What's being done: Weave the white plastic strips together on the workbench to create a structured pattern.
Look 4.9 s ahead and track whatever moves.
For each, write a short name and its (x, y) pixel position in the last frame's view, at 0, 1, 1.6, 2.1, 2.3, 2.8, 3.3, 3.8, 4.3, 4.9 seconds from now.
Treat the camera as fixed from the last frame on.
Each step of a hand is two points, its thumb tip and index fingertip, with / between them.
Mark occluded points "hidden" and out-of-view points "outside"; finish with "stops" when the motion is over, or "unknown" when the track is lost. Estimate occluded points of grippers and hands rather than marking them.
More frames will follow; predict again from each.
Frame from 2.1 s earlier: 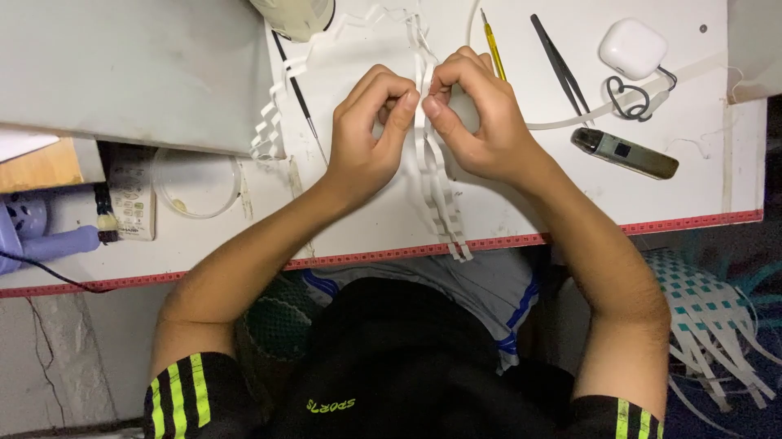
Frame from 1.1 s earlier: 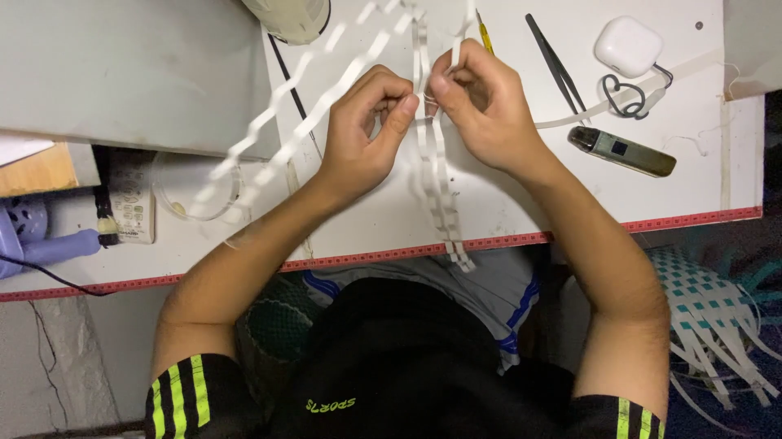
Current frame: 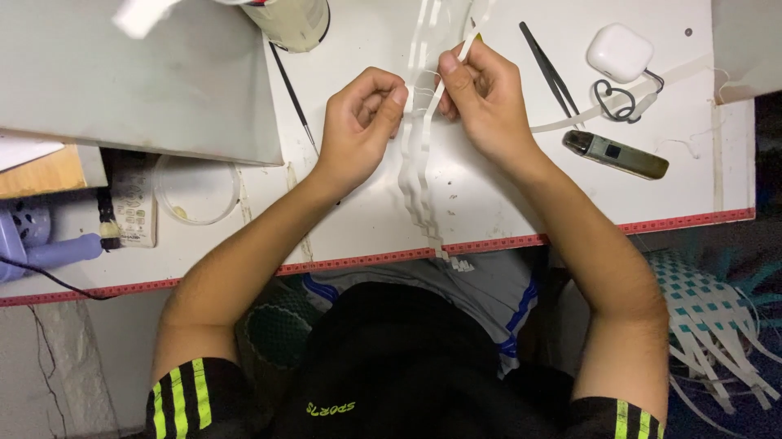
left hand: (402, 91)/(404, 103) (408, 92)/(405, 97) (399, 83)/(396, 90) (407, 91)/(404, 87) (410, 92)/(407, 89) (415, 100)/(412, 105) (408, 95)/(407, 109) (415, 110)/(409, 130) (411, 105)/(412, 125) (416, 98)/(416, 111)
right hand: (444, 57)/(445, 84) (407, 108)/(402, 108) (426, 70)/(432, 78) (418, 80)/(421, 82) (421, 78)/(425, 82) (422, 77)/(432, 74) (415, 101)/(417, 110) (419, 112)/(425, 120) (418, 108)/(422, 115) (426, 92)/(438, 103)

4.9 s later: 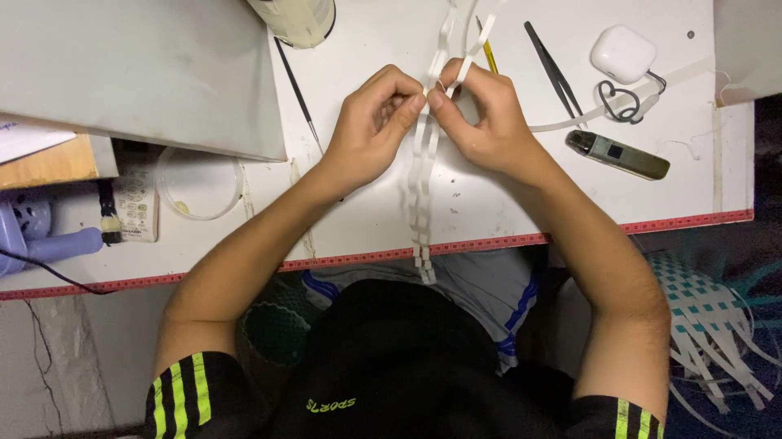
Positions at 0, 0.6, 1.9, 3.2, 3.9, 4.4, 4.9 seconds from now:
left hand: (422, 97)/(420, 111) (417, 106)/(410, 122) (422, 108)/(423, 119) stops
right hand: (431, 92)/(443, 103) (425, 108)/(438, 129) (426, 108)/(437, 125) (429, 107)/(446, 122) (426, 105)/(428, 119) (425, 114)/(428, 119) (427, 107)/(442, 122)

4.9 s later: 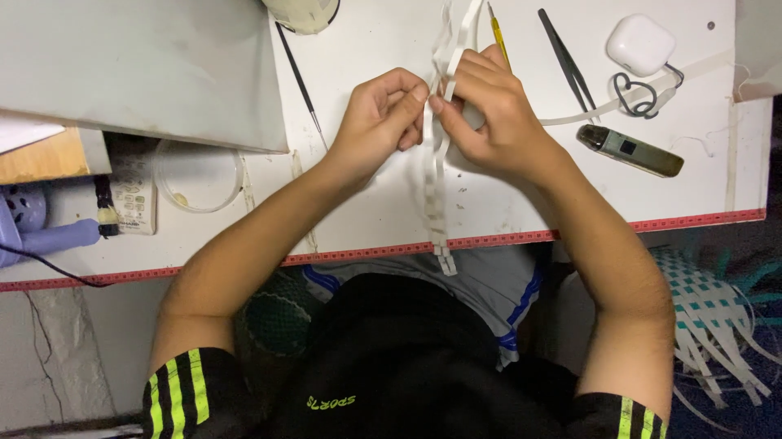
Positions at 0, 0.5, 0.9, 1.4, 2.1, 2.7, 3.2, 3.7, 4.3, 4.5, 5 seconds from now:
left hand: (425, 89)/(427, 107) (430, 101)/(428, 119) (426, 102)/(420, 124) (429, 92)/(427, 114) (422, 100)/(415, 113) (423, 104)/(423, 121) (437, 103)/(437, 119) (432, 103)/(431, 118) (421, 98)/(421, 116) (429, 95)/(434, 111) (427, 95)/(430, 108)
right hand: (432, 96)/(448, 112) (436, 97)/(439, 104) (432, 101)/(441, 115) (439, 91)/(450, 101) (431, 97)/(448, 111) (432, 101)/(456, 122) (450, 88)/(470, 107) (435, 103)/(435, 103) (438, 98)/(441, 116) (436, 95)/(443, 108) (436, 98)/(436, 110)

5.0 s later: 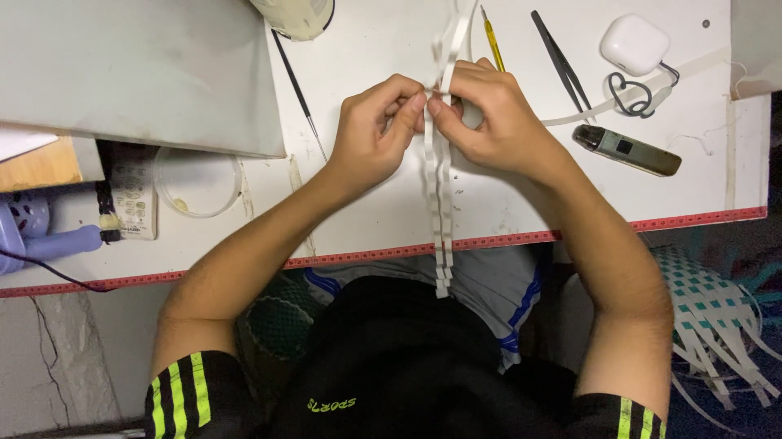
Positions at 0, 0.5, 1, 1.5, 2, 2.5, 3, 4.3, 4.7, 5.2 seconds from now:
right hand: (431, 102)/(432, 113) (438, 105)/(457, 125) (429, 100)/(433, 103) (433, 104)/(443, 121) (439, 94)/(446, 98) (433, 102)/(456, 118) (434, 97)/(445, 106) (426, 104)/(444, 119) (433, 94)/(439, 103) (427, 103)/(449, 118)

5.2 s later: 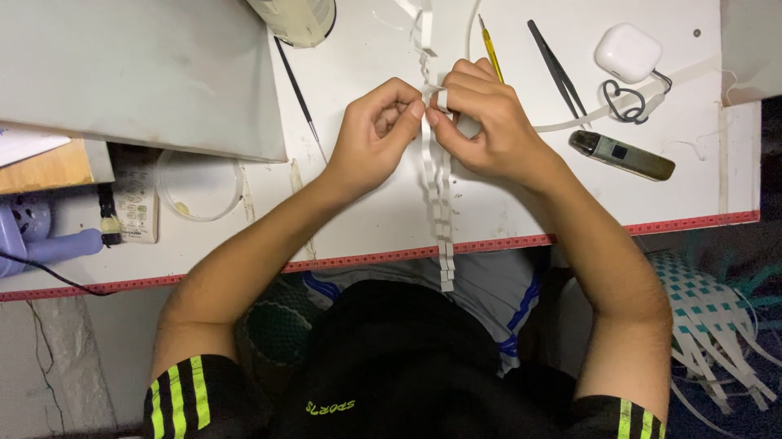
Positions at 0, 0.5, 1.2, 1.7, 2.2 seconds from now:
right hand: (427, 109)/(448, 124) (436, 99)/(440, 108) (427, 108)/(446, 125) (432, 103)/(442, 114) (427, 105)/(439, 118)

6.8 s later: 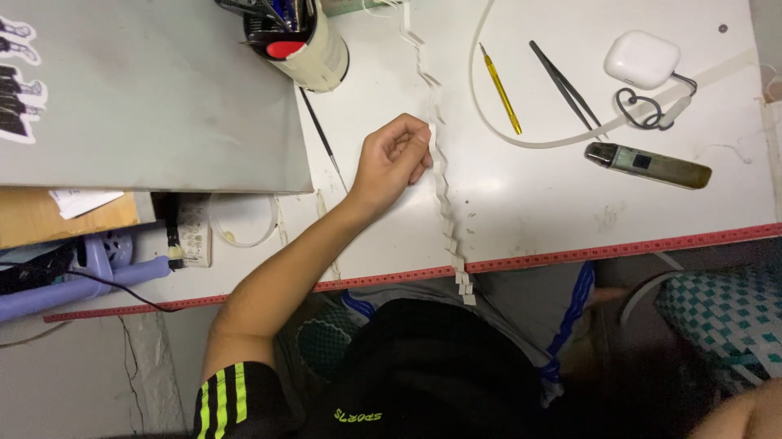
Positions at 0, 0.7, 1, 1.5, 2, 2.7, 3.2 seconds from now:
dark green vape device: (648, 165) (649, 168) (666, 198) outside (626, 425) stops
left hand: (423, 132)/(433, 144) (433, 136)/(435, 153) (436, 137)/(436, 155) (439, 141)/(440, 157) stops
right hand: (702, 195)/(717, 178) (628, 177)/(651, 154) (644, 208)/(660, 176) outside outside outside outside

